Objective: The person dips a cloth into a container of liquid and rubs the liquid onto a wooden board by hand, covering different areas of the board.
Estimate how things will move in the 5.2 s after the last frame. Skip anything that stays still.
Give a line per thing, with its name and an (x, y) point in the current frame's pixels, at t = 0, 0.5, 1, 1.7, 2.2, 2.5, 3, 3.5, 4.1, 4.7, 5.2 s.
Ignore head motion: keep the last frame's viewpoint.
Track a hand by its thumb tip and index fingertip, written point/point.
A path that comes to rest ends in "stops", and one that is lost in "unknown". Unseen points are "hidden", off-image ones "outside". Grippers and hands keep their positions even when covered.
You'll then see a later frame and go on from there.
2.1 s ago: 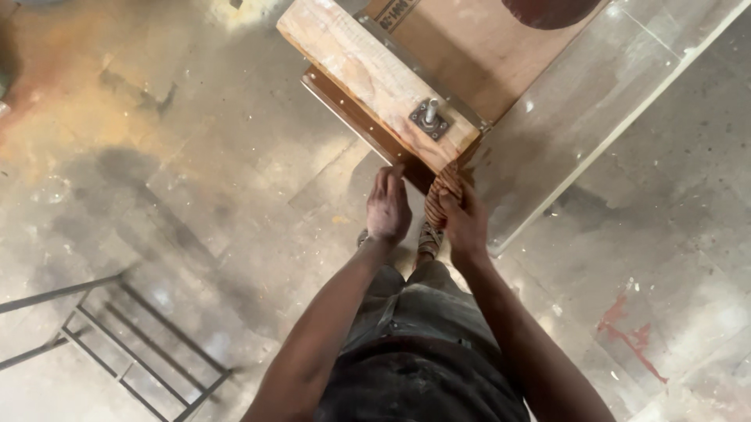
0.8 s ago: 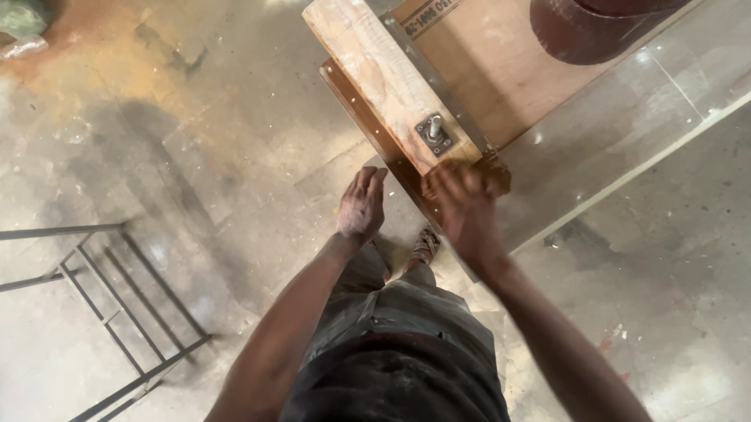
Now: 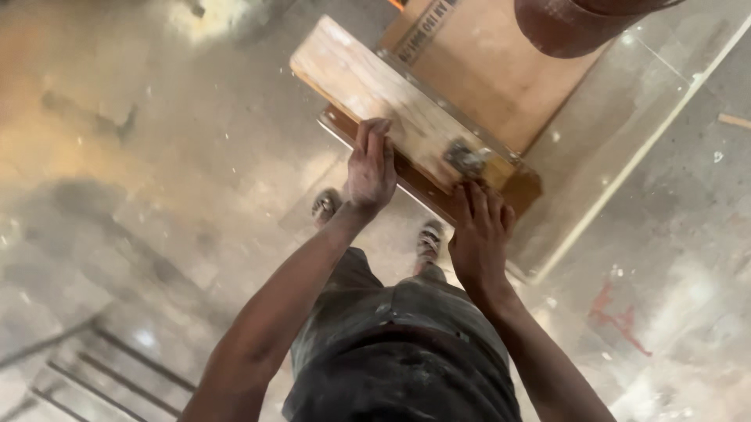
brown striped cloth: (474, 190) (517, 213) (540, 199) (551, 183) (598, 200) (599, 239) (599, 241) (445, 158) (493, 131) (567, 137) (442, 130)
left hand: (388, 139)/(392, 120) (391, 128)/(400, 112) (433, 137)/(443, 121) (449, 128)/(462, 108) (464, 127)/(479, 110) (465, 122)/(480, 108) (469, 121)/(484, 108) (478, 96)/(493, 84) (478, 67)/(489, 59) (463, 69)/(474, 57) (426, 10)/outside
right hand: (468, 219)/(459, 184) (513, 230)/(503, 205) (532, 200)/(524, 186) (540, 183)/(544, 156) (586, 198)/(596, 200) (567, 243)/(593, 233) (569, 260)/(604, 240) (451, 192)/(447, 165) (479, 167)/(501, 132) (542, 171)/(562, 131) (440, 122)/(438, 108)

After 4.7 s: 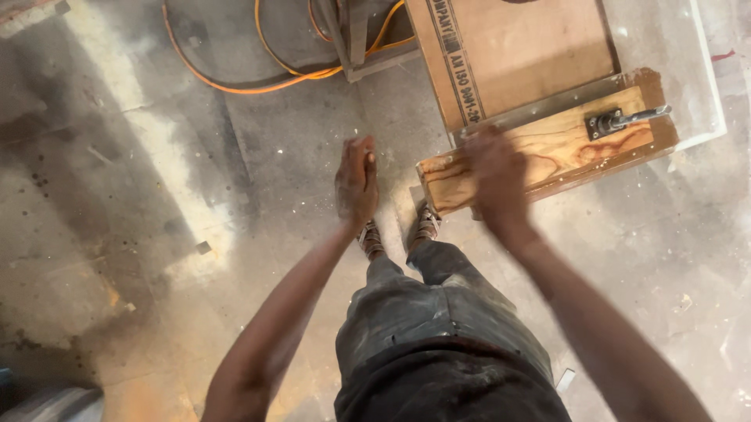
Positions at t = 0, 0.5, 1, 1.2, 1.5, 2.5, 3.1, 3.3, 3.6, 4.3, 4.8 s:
brown striped cloth: (481, 137) (391, 204) (385, 210) (324, 220) (357, 238) (337, 241) (405, 224) (391, 214) (386, 234) (343, 236) (411, 222)
left hand: (367, 153)/(368, 139) (307, 142)/(302, 126) (288, 187)/(275, 169) (289, 203)/(274, 191) (294, 206)/(281, 192) (358, 288)/(339, 282) (354, 299)/(353, 281) (351, 288)/(349, 273) (347, 279)/(355, 265) (329, 287)/(336, 272) (331, 281)/(342, 269)
right hand: (486, 172)/(473, 136) (386, 201)/(370, 189) (386, 222)/(384, 226) (313, 226)/(319, 229) (356, 244)/(354, 252) (346, 232)/(338, 246) (420, 225)/(401, 239) (395, 218)/(381, 229) (380, 234)/(366, 241) (318, 247)/(297, 244) (418, 222)/(401, 231)

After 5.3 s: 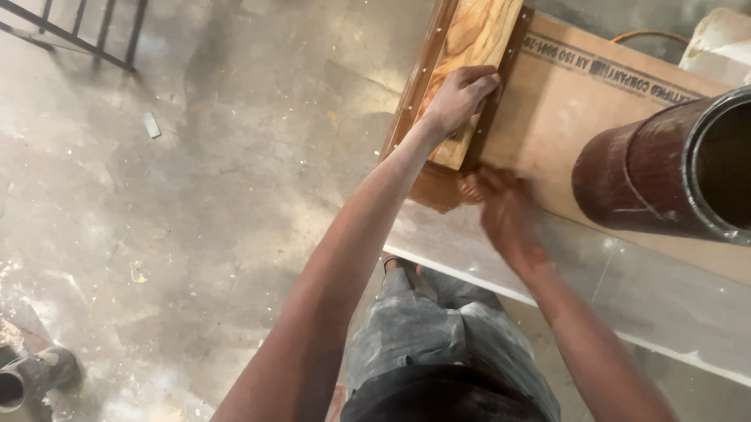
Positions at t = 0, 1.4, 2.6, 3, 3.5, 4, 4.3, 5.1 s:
brown striped cloth: (476, 185) (634, 130) outside outside outside outside outside outside
dark maroon bucket: (675, 166) (656, 137) outside outside outside outside outside outside
left hand: (491, 77)/(498, 84) (570, 147)/(567, 138) outside outside outside outside outside outside
right hand: (483, 195)/(468, 176) (635, 152)/(635, 136) outside outside outside outside outside outside

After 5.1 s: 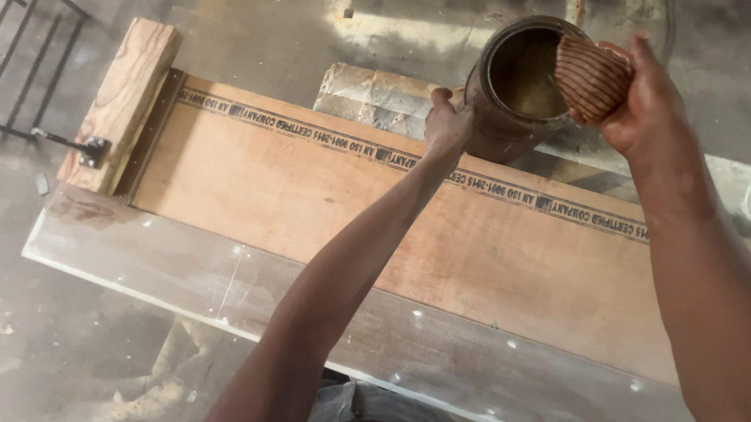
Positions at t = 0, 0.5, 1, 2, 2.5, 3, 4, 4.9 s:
brown striped cloth: (591, 79) (532, 139) (225, 213) (194, 222) (204, 184) (220, 137) (210, 115) (183, 231)
left hand: (470, 101)/(445, 94) (346, 191)/(341, 169) (179, 250)/(169, 231) (157, 263)/(136, 239) (157, 255)/(139, 239) (157, 249)/(140, 233) (158, 245)/(143, 230) (152, 261)/(133, 245)
right hand: (631, 46)/(599, 50) (537, 155)/(543, 107) (233, 225)/(215, 215) (192, 238)/(185, 233) (204, 196)/(195, 195) (221, 149)/(214, 150) (216, 108)/(207, 107) (192, 245)/(180, 244)

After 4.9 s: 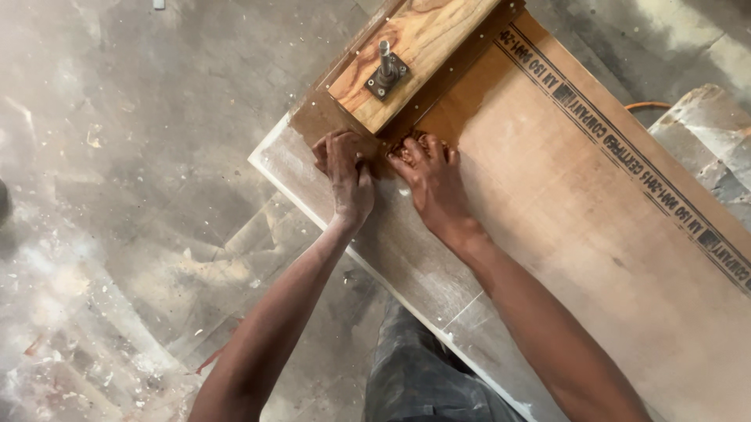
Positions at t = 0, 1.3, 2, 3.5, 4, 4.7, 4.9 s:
brown striped cloth: (413, 148) (509, 256) (638, 389) (463, 180) (641, 389) (546, 294) (428, 187)
left hand: (360, 163)/(360, 139) (435, 214)/(450, 202) (475, 258)/(493, 243) (455, 254)/(467, 232) (445, 250)/(467, 234) (357, 198)/(361, 173) (337, 170)/(333, 146)
right hand: (420, 171)/(398, 158) (516, 281)/(498, 270) (646, 419)/(623, 400) (454, 203)/(443, 186) outside/(629, 403) (551, 315)/(535, 305) (428, 202)/(417, 195)

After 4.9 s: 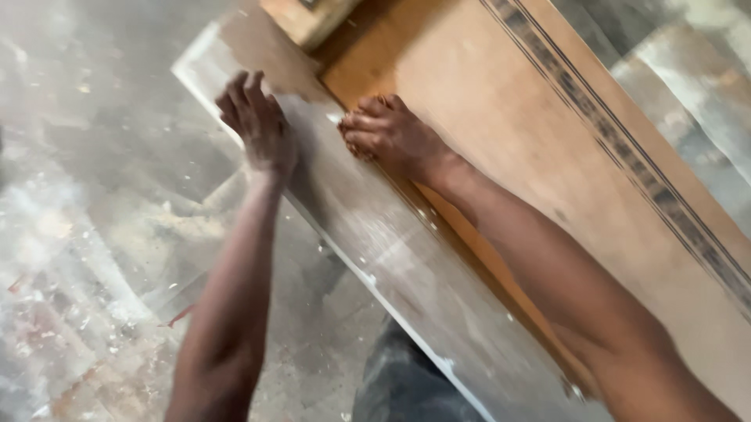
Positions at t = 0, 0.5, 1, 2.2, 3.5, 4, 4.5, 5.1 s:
brown striped cloth: (359, 131) (383, 23) outside outside hidden outside outside outside
left hand: (269, 105)/(261, 76) (269, 98)/(258, 72) (276, 92)/(264, 67) (472, 149)/(486, 125) (466, 273)/(457, 271) (455, 284)/(446, 290) (448, 292)/(444, 291) (436, 288)/(437, 286)
right hand: (357, 147)/(347, 139) (377, 22)/(369, 27) outside outside unknown

